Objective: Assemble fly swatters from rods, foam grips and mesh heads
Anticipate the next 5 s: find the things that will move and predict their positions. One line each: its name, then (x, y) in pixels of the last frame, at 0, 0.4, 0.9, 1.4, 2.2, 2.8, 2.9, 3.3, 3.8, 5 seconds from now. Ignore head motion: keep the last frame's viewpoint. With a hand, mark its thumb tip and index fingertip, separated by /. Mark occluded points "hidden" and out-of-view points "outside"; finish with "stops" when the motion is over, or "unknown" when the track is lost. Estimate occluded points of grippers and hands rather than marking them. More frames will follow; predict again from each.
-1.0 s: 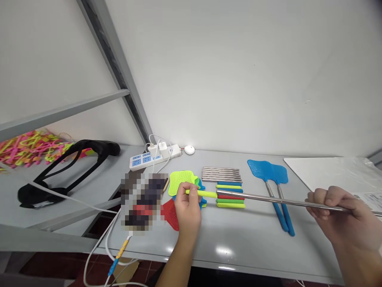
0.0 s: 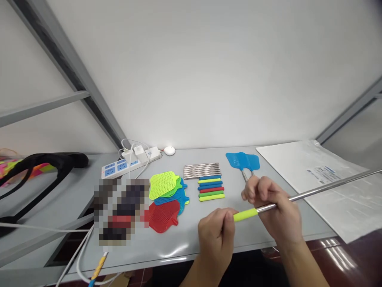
neon yellow telescopic fly swatter: (316, 191) (333, 228) outside outside outside outside outside outside outside outside
left hand: (226, 212)/(236, 215) (179, 232)/(184, 236) outside outside outside outside outside unknown
right hand: (264, 192)/(265, 200) (355, 213)/(304, 203) outside outside outside/(376, 283) outside/(325, 269) outside/(340, 284) outside outside outside

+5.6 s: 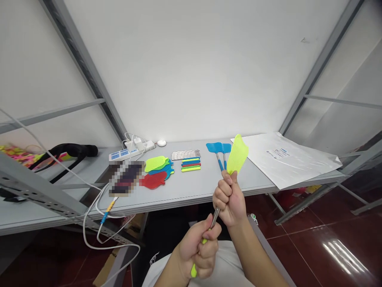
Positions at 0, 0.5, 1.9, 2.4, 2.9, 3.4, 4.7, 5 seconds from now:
neon yellow telescopic fly swatter: (221, 201) (227, 195) (220, 189) (220, 188) (205, 178) (221, 153) stops
blue fly swatter: (224, 157) (224, 157) (224, 157) (224, 157) (224, 157) (224, 157) (226, 147) (226, 147)
left hand: (210, 217)/(205, 239) (212, 212)/(208, 226) (206, 204)/(209, 206) (207, 207)/(212, 216) (207, 181)/(209, 193) (222, 154)/(223, 161) (220, 157)/(223, 157) (219, 160)/(224, 157)
right hand: (234, 171)/(229, 184) (248, 172)/(239, 183) (225, 176)/(214, 179) (226, 178)/(213, 181) (224, 177)/(219, 176) (225, 161)/(223, 161) stops

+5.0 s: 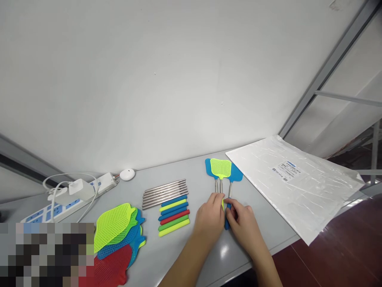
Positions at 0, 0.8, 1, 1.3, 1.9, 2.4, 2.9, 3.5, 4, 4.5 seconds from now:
neon yellow telescopic fly swatter: (221, 187) (217, 191) (217, 191) (212, 190) (215, 190) (214, 189) (215, 189) (218, 189) stops
blue fly swatter: (215, 187) (208, 192) stops
blue fly swatter: (230, 190) (226, 191) (226, 192) (219, 190) (227, 192) (230, 191) stops
left hand: (219, 207)/(226, 198) (221, 235)/(223, 218) (221, 234)/(221, 218) (221, 232)/(223, 220) (225, 232)/(222, 220) (225, 231)/(224, 211) (224, 230)/(223, 214) (225, 231)/(219, 210) (224, 230)/(220, 212) (226, 237)/(219, 221)
right hand: (228, 209)/(223, 203) (226, 209)/(221, 204) (227, 209)/(221, 203) (224, 208)/(218, 202) (226, 209)/(223, 205) (226, 208)/(222, 206) (224, 206)/(221, 208) (219, 193)/(222, 202) (219, 196)/(224, 206) (232, 197)/(233, 203)

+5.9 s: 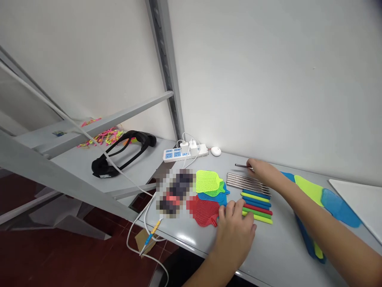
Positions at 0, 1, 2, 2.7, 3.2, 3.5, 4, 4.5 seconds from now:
telescopic metal rod: (252, 167) hidden outside outside outside outside outside outside
neon yellow foam grip: (257, 218) outside outside outside outside outside (236, 282) outside
left hand: (254, 225)/(251, 220) outside outside outside outside outside outside outside

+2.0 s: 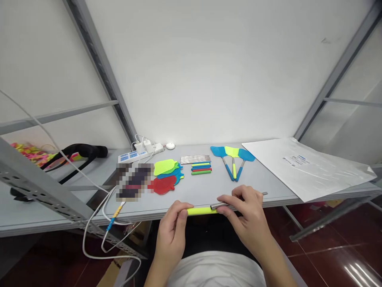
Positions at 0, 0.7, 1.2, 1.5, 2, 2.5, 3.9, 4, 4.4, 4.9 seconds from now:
telescopic metal rod: (239, 200) (241, 202) (228, 205) (229, 207) (211, 198) (219, 204) (156, 187) (157, 187) (162, 188) (207, 205)
neon yellow foam grip: (201, 211) (198, 210) (193, 210) (196, 212) (184, 207) (195, 221) (162, 206) (163, 205) (166, 205) (196, 222)
neon yellow mesh swatter head: (165, 167) (165, 167) (165, 167) (165, 167) (165, 167) (165, 167) (163, 169) (164, 169) (175, 150) (246, 175)
left hand: (186, 209)/(192, 207) (181, 206)/(189, 207) (173, 206)/(182, 207) (179, 207)/(187, 208) (167, 204)/(178, 205) (182, 206)/(198, 209) (155, 199)/(164, 200) (155, 199)/(165, 201) (160, 199)/(170, 202) (201, 214)/(206, 217)
right hand: (221, 204)/(218, 199) (221, 207)/(221, 201) (213, 210)/(213, 201) (211, 209)/(205, 203) (233, 196)/(232, 188) (224, 198)/(218, 205) (162, 174)/(164, 159) (163, 174)/(163, 159) (173, 149)/(176, 151) (241, 179)/(239, 180)

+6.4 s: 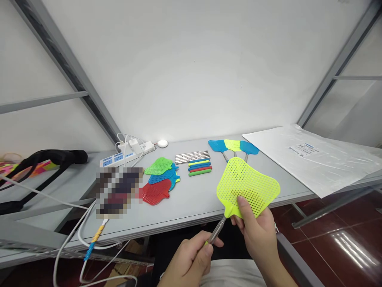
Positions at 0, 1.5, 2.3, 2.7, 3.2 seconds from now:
telescopic metal rod: (217, 231) (222, 211) (239, 196) (222, 217) (236, 206)
neon yellow foam grip: (205, 247) hidden (175, 205) (158, 247) (137, 234)
neon yellow mesh swatter head: (247, 188) (298, 178) (320, 186) (283, 185) (330, 180)
left hand: (213, 243)/(222, 248) (187, 228)/(192, 227) (225, 240)/(229, 240) (202, 216)/(211, 234) (184, 211)/(190, 233)
right hand: (239, 198)/(241, 216) (266, 187)/(260, 189) (247, 194)/(238, 195) (228, 210)/(222, 216) (261, 197)/(254, 201)

